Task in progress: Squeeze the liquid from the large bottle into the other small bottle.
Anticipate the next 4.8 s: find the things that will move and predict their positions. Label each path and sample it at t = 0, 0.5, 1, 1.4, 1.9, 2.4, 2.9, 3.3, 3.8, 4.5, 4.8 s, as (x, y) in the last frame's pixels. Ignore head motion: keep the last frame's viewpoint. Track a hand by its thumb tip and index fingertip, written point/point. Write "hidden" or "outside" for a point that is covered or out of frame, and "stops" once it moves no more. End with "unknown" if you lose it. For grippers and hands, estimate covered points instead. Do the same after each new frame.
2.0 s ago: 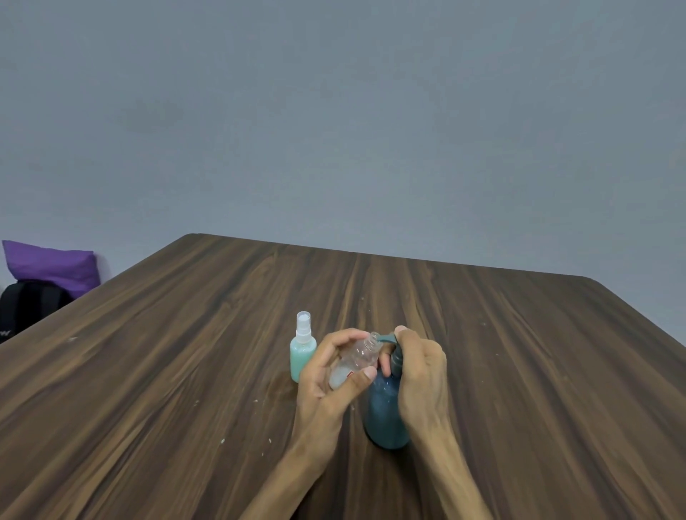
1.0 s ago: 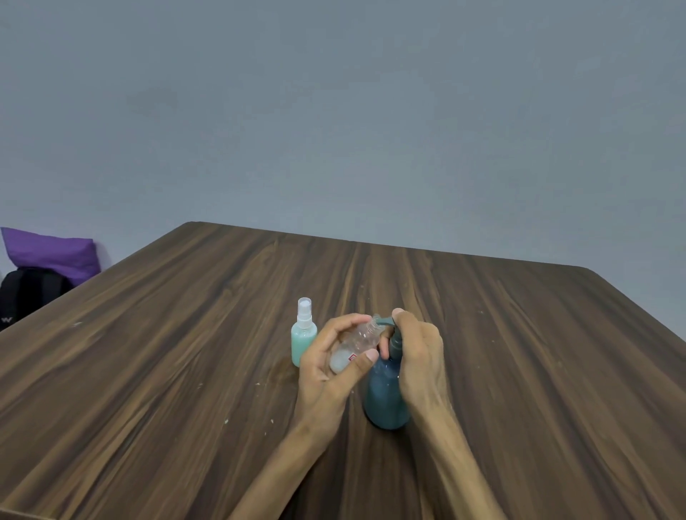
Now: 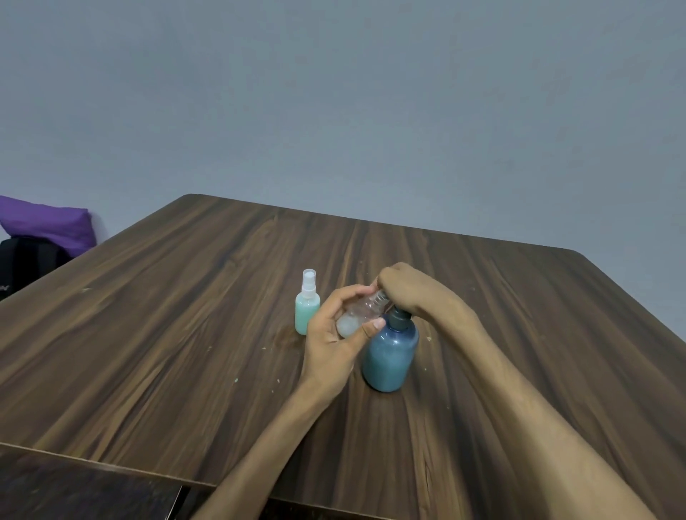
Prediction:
right hand: (383, 280)/(368, 297) (381, 278)/(365, 295) (379, 278)/(363, 296) (382, 276)/(363, 291) (361, 274)/(352, 293) (366, 235)/(370, 266) (362, 235)/(366, 272) (364, 234)/(381, 270) stops

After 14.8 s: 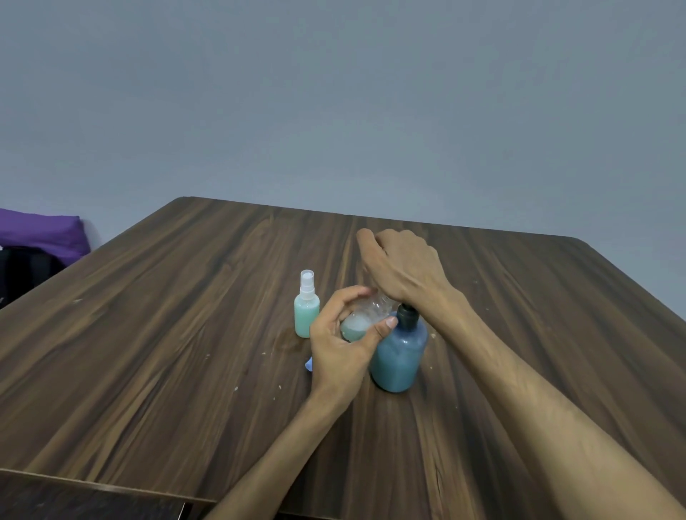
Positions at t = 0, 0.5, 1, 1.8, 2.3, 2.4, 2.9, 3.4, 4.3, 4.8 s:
right hand: (367, 230)/(382, 271) (370, 220)/(384, 261) (372, 221)/(390, 255) (369, 227)/(388, 261) (370, 229)/(388, 264) (371, 223)/(390, 259) (372, 223)/(391, 259) (374, 225)/(392, 259) (371, 227)/(388, 262) (374, 220)/(392, 255)

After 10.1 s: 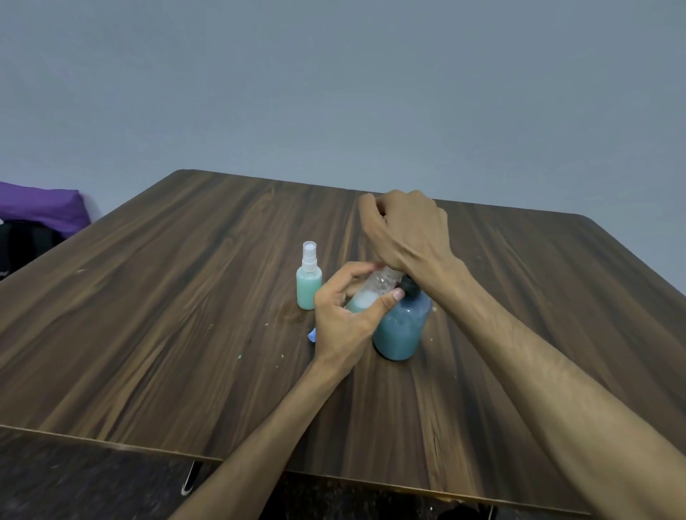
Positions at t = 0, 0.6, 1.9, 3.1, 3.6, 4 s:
right hand: (374, 196)/(393, 229) (379, 192)/(396, 227) (377, 199)/(393, 236) (394, 221)/(390, 244) (410, 247)/(380, 277) (409, 251)/(390, 280)

